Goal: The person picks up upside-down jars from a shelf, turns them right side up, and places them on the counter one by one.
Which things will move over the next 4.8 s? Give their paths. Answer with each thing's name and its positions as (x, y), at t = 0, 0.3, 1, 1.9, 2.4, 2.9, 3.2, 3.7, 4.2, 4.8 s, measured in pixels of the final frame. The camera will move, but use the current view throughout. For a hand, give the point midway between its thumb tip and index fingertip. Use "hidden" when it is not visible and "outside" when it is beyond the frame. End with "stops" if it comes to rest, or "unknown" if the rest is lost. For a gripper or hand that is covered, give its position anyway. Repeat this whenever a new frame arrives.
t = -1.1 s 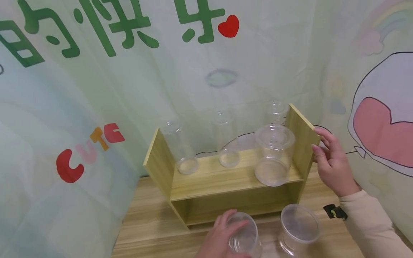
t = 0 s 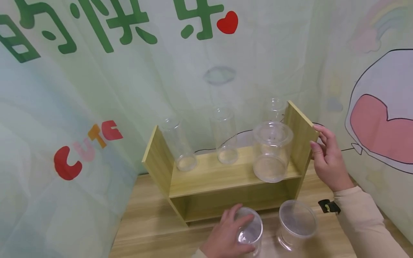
wide clear plastic jar with lid: (272, 152) (272, 152) (272, 152) (272, 152) (272, 152) (272, 152) (271, 152) (271, 153) (268, 154) (262, 155)
left hand: (247, 230) (246, 227) (228, 198) (240, 173) (253, 162) (264, 151) (270, 147) (269, 148) (263, 151) (255, 155)

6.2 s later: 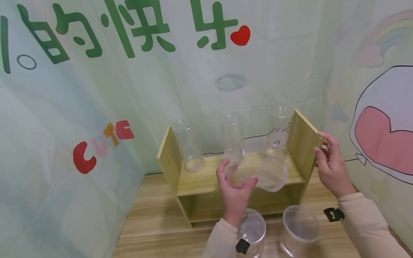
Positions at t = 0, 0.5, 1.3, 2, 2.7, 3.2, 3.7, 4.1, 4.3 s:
wide clear plastic jar with lid: (256, 168) (254, 176) (252, 188) (249, 192) (252, 200) (255, 205) (258, 204) (263, 204) (268, 202)
left hand: (234, 166) (229, 174) (225, 184) (222, 188) (224, 193) (226, 196) (229, 197) (230, 197) (232, 197)
right hand: (308, 140) (308, 140) (307, 140) (303, 159) (287, 200) (276, 210) (280, 212) (284, 210) (290, 206)

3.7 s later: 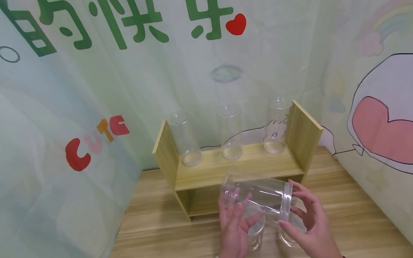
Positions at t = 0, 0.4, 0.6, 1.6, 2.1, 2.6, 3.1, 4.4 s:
wide clear plastic jar with lid: (256, 199) (261, 198) (266, 195) (291, 188) (298, 184) (305, 184) (315, 184) (353, 191)
left hand: (227, 192) (228, 192) (230, 192) (214, 181) (189, 167) (162, 157) (155, 153) (158, 155)
right hand: (278, 206) (282, 203) (288, 200) (316, 192) (323, 190) (328, 188) (337, 185) (358, 183)

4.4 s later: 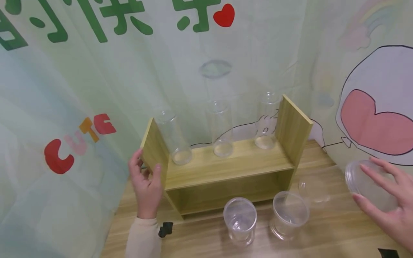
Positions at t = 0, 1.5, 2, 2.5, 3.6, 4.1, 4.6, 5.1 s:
wide clear plastic jar with lid: (342, 186) (338, 209) (330, 210) (328, 210) (324, 211) stops
right hand: (347, 178) (329, 194) (322, 196) (316, 195) (313, 199) stops

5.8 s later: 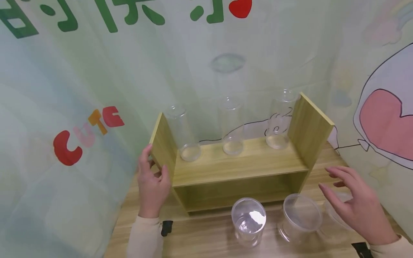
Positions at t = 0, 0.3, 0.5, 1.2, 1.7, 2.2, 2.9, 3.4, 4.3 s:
tall clear plastic jar with lid: (281, 119) (281, 119) (281, 119) (281, 119) (281, 119) (280, 120) (281, 124) (284, 128) (288, 136)
right hand: (313, 178) (297, 164) (286, 152) (275, 118) (269, 108) (269, 108) (276, 113) (283, 118) (300, 125)

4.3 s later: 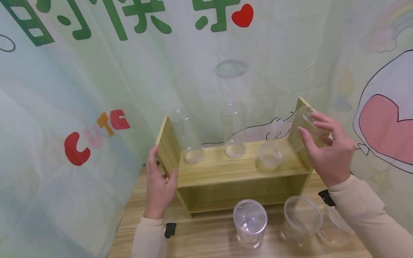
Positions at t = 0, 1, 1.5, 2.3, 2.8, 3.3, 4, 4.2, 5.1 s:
tall clear plastic jar with lid: (288, 138) (291, 154) (287, 162) (289, 179) (288, 183) (287, 191) (283, 200) (282, 202) (277, 203)
left hand: (161, 156) (160, 156) (160, 156) (159, 159) (158, 168) (177, 189) (235, 214) (244, 217) (255, 217)
right hand: (299, 127) (309, 141) (309, 149) (311, 163) (313, 168) (313, 174) (310, 182) (309, 184) (304, 187)

